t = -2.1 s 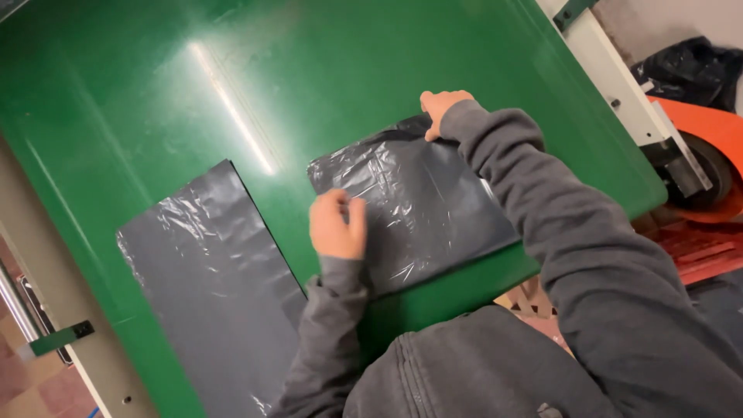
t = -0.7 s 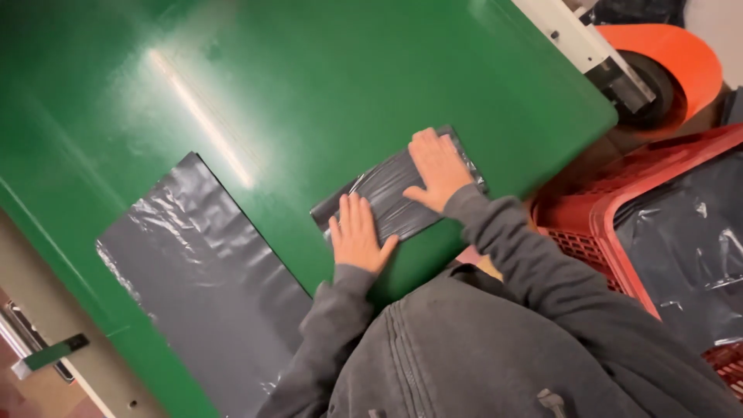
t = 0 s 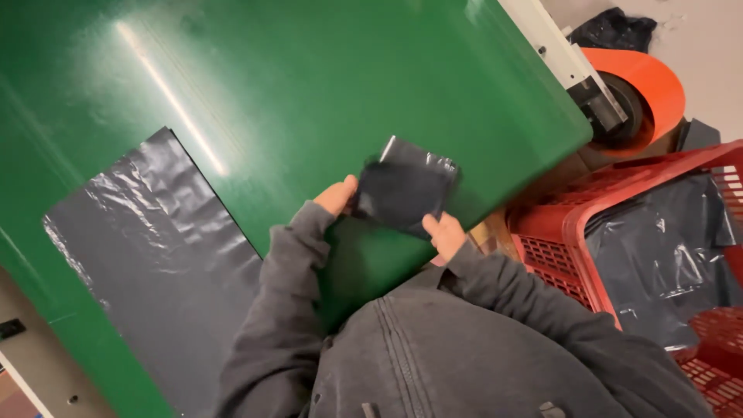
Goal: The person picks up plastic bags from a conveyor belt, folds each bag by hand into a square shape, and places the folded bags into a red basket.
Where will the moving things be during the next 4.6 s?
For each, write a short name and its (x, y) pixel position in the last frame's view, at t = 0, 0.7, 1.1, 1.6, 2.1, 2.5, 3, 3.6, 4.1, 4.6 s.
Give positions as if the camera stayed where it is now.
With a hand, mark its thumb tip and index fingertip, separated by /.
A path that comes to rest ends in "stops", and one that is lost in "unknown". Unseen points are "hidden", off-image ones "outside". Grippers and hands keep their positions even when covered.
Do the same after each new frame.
dark gray plastic bag: (405, 188) (414, 210) (428, 219) (418, 227) stops
dark gray plastic bag: (163, 273) (163, 273) (226, 260) (263, 250) (253, 308) (241, 242) (245, 270) (237, 268) (233, 266) (242, 264)
left hand: (361, 180)/(372, 195) (367, 198)/(360, 207) (239, 411)/(243, 416) (259, 406)/(267, 408) outside (159, 309)/(155, 305) (181, 319)/(137, 313) (140, 292)/(203, 259) (201, 331)/(155, 318) (215, 335)/(211, 342)
right hand: (423, 220)/(423, 219) (378, 233)/(371, 192) (406, 263)/(398, 219) (369, 316)/(373, 305) (338, 352)/(338, 358) (249, 188)/(249, 199) (260, 204)/(255, 176) (239, 226)/(225, 213) (285, 263)/(264, 253) (239, 330)/(222, 305)

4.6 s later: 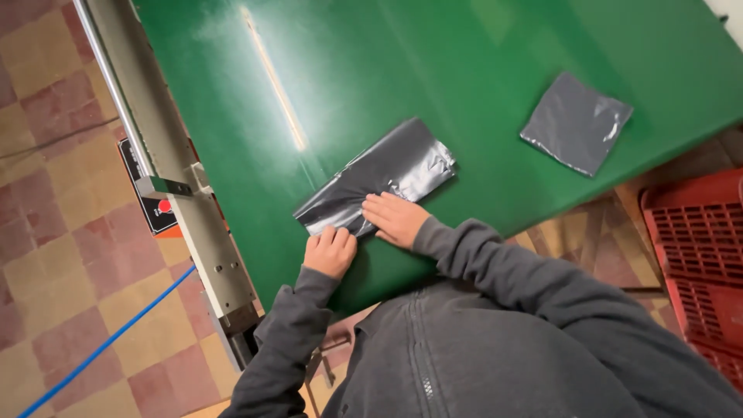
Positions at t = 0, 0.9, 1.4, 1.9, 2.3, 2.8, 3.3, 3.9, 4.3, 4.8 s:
dark gray plastic bag: (576, 123) (576, 123) (576, 123) (561, 147) (653, 203) outside outside hidden hidden hidden
dark gray plastic bag: (376, 180) (410, 200) (484, 192) (547, 148) (620, 197) outside outside outside stops
left hand: (353, 234)/(347, 241) (363, 193)/(370, 203) (458, 191)/(455, 182) (526, 126)/(506, 114) (610, 173)/(619, 156) outside outside outside outside (493, 302)/(472, 310)
right hand: (373, 235)/(360, 210) (432, 216)/(432, 210) (490, 208)/(508, 189) (565, 166)/(592, 155) (645, 193)/(730, 138) outside outside outside outside (485, 310)/(456, 314)

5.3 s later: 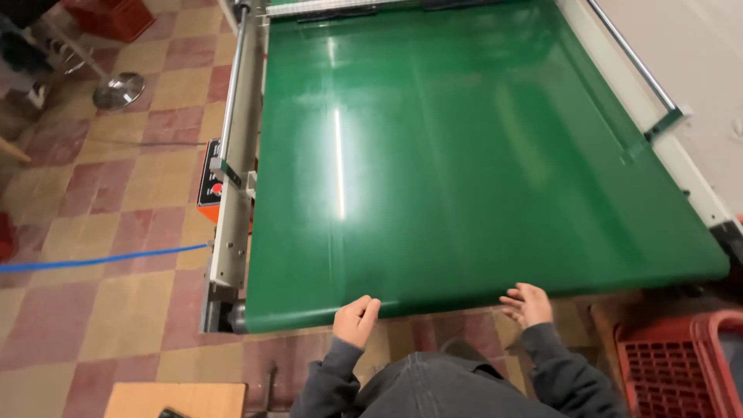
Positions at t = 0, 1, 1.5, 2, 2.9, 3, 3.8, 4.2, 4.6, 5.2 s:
dark gray plastic bag: hidden (484, 103) (484, 103) (488, 213) (468, 208) (469, 206) (475, 220) (481, 215) (486, 209) (493, 239)
left hand: (375, 304)/(371, 319) (439, 327)/(437, 299) (478, 298)/(493, 267) (486, 255)/(489, 247) (418, 181)/(411, 178) (441, 183)/(433, 174) (415, 219)/(404, 209) (473, 241)/(462, 208) (440, 257)/(435, 255) (458, 224)/(446, 229)
right hand: (527, 285)/(520, 284) (524, 296)/(524, 299) (524, 306)/(530, 295) (568, 303)/(590, 278) (494, 184)/(503, 166) (493, 184)/(503, 169) (523, 249)/(521, 232) (459, 221)/(479, 189) (445, 270)/(449, 227) (501, 271)/(501, 268)

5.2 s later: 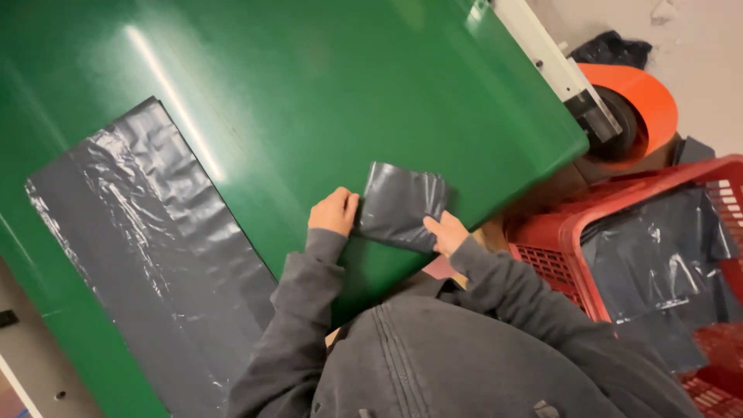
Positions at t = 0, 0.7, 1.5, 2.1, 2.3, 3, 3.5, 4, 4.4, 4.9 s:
dark gray plastic bag: (402, 207) (421, 206) stops
dark gray plastic bag: (153, 255) (153, 255) (218, 257) (234, 230) (241, 206) (244, 206) (254, 207) (240, 240) (226, 234) (263, 231)
left hand: (359, 199)/(348, 206) (338, 267)/(331, 268) (239, 377)/(235, 359) (160, 315)/(171, 294) (150, 262)/(190, 254) (201, 268)/(177, 277) (259, 219)/(250, 213) (126, 261)/(167, 249) (210, 299)/(197, 293) (204, 233)/(232, 254)
right hand: (424, 218)/(423, 211) (396, 226)/(381, 203) (323, 325)/(305, 318) (321, 212)/(318, 207) (270, 144)/(270, 133) (261, 149)/(253, 122) (266, 154)/(259, 136) (279, 228)/(274, 222) (257, 271)/(228, 250) (289, 264)/(287, 266)

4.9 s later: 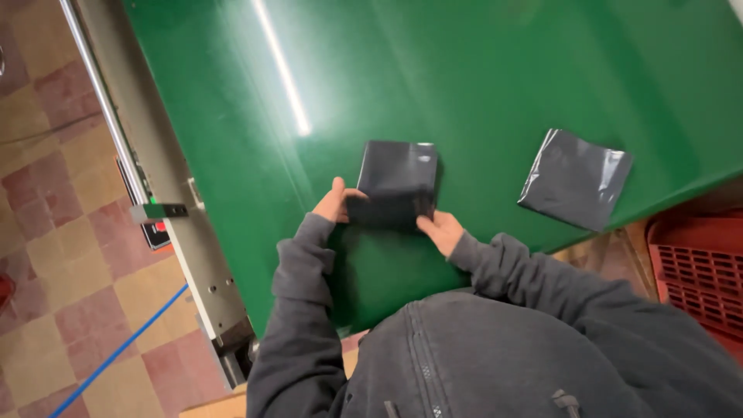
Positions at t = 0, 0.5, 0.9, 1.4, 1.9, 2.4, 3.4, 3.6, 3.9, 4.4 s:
dark gray plastic bag: (576, 179) (576, 179) (576, 179) (612, 179) (729, 258) outside hidden hidden hidden hidden
dark gray plastic bag: (396, 186) (402, 179) (568, 178) (592, 176) (681, 245) outside outside outside outside outside
left hand: (346, 180)/(365, 204) (377, 176)/(370, 176) (539, 171)/(524, 166) (571, 157)/(547, 158) (681, 228)/(689, 212) outside outside outside outside (701, 302)/(675, 311)
right hand: (418, 222)/(415, 224) (419, 189)/(424, 186) (581, 197)/(600, 187) (619, 188)/(641, 191) (713, 235)/outside outside outside outside outside outside

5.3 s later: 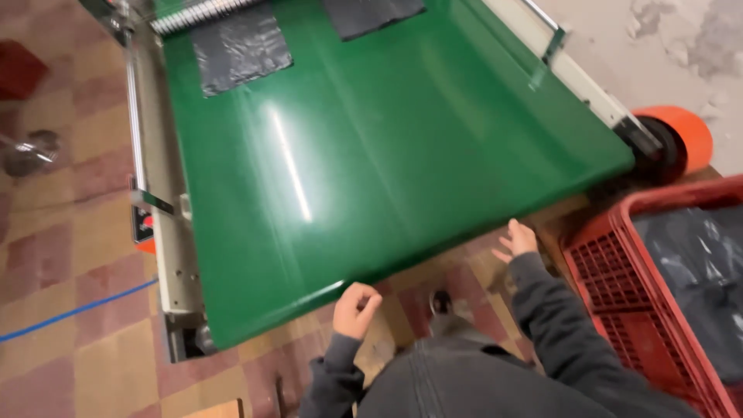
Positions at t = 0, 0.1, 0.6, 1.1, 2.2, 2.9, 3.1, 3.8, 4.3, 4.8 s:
dark gray plastic bag: (371, 12) (371, 12) (371, 12) (371, 12) (488, 63) (431, 115) (427, 107) (424, 111) (437, 130) (446, 130)
left hand: (378, 301)/(375, 302) (389, 301)/(383, 301) (438, 291)/(427, 268) (457, 250)/(461, 209) (442, 211)/(441, 207) (365, 156)/(363, 164) (369, 165)/(364, 171) (351, 156)/(389, 154) (392, 209)/(368, 193) (417, 215)/(415, 216)
right hand: (515, 221)/(516, 224) (510, 222)/(516, 228) (503, 222)/(509, 228) (508, 215)/(511, 222) (522, 145)/(530, 127) (449, 118)/(459, 113) (445, 119)/(453, 101) (453, 140)/(452, 136) (493, 183)/(476, 180) (446, 218)/(429, 194)

